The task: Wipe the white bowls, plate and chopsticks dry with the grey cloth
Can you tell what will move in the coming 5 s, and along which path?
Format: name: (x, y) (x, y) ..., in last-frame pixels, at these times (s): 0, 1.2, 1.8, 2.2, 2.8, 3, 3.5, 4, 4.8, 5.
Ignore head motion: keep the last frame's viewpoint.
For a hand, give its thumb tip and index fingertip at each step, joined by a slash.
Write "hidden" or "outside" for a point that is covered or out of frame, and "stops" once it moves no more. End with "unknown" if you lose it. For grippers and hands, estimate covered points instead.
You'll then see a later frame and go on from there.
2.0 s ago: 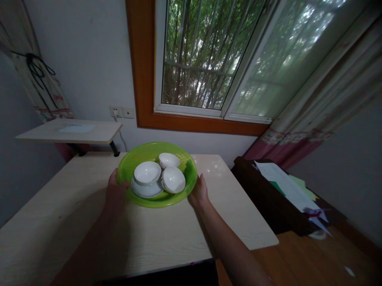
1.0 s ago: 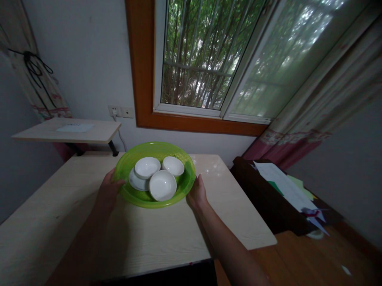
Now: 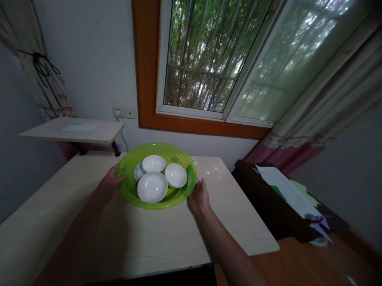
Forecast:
grey cloth: (198, 183) (205, 183) (192, 171) (192, 173) (190, 169) (188, 162) (190, 168) (190, 168) (186, 180) (189, 173)
left hand: (129, 176)/(124, 163) (129, 168)/(134, 158) (129, 169)/(134, 158) (128, 169)/(133, 158) (128, 169)/(133, 159) (129, 168)/(132, 158) (129, 168)/(132, 159) (129, 168)/(133, 159) (128, 170)/(130, 156) (129, 169)/(130, 155)
right hand: (200, 179)/(192, 176) (206, 178)/(206, 175) (190, 164)/(193, 159) (191, 164)/(196, 166) (193, 169)/(191, 167) (190, 161)/(188, 160) (192, 168)/(191, 168) (192, 166)/(191, 166) (188, 179)/(187, 179) (190, 172)/(189, 172)

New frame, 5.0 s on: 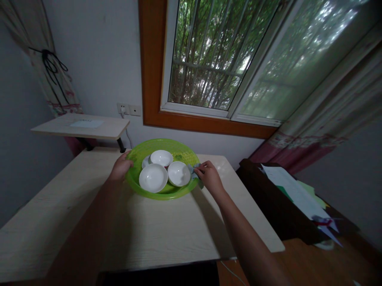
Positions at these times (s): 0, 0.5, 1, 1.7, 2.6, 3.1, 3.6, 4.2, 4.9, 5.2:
grey cloth: (193, 171) (193, 170) (192, 172) (189, 181) (192, 169) (193, 175) (195, 167) (195, 176) (194, 168) (194, 184)
left hand: (134, 165)/(135, 151) (134, 165)/(132, 150) (134, 167)/(131, 152) (134, 166)/(129, 152) (135, 166)/(129, 150) (133, 172)/(121, 159) (135, 170)/(131, 155) (135, 175)/(130, 160) (135, 174)/(125, 160) unknown
right hand: (195, 169)/(193, 170) (195, 168)/(193, 167) (195, 170)/(193, 170) (191, 176)/(189, 177) (195, 166)/(194, 166) (195, 171)/(194, 172) (196, 164)/(195, 165) (196, 173)/(196, 173) (196, 166)/(196, 169) (193, 181)/(193, 184)

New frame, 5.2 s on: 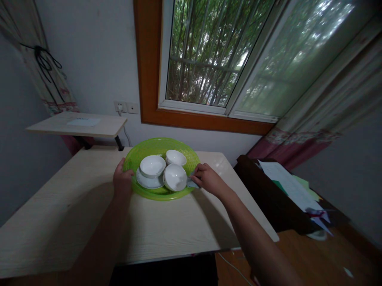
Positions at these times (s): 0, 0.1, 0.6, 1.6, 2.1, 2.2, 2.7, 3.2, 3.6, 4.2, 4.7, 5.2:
grey cloth: (192, 180) (195, 177) (193, 162) (192, 173) (193, 170) (194, 172) (194, 169) (191, 177) (166, 184) (172, 185) (149, 184) (159, 187)
right hand: (191, 177)/(192, 180) (193, 173)/(193, 175) (195, 161)/(194, 162) (194, 174)/(191, 176) (195, 170)/(191, 173) (196, 171)/(191, 174) (197, 166)/(192, 171) (193, 174)/(193, 181) (165, 190)/(169, 200) (171, 180)/(181, 188) (144, 190)/(141, 194) (155, 181)/(157, 190)

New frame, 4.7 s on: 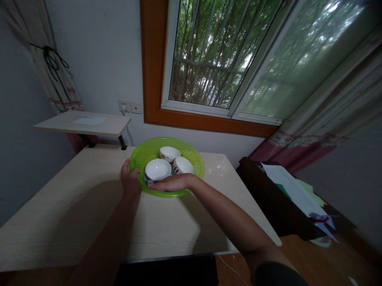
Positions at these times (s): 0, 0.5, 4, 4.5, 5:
grey cloth: (152, 184) (161, 186) hidden hidden hidden
right hand: (147, 190)/(143, 193) (158, 180)/(159, 189) unknown

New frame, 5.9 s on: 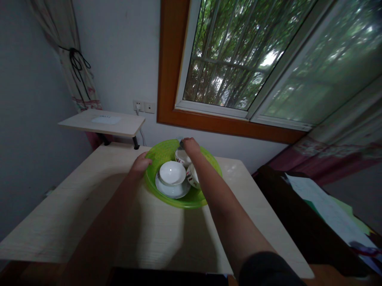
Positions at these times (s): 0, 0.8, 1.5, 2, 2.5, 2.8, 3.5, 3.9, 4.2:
grey cloth: (181, 142) (214, 169) (205, 157) (207, 160) (210, 163) (207, 159) (214, 179) (209, 165) (209, 165)
right hand: (185, 144)/(181, 144) (217, 172)/(215, 172) (210, 160)/(205, 157) unknown

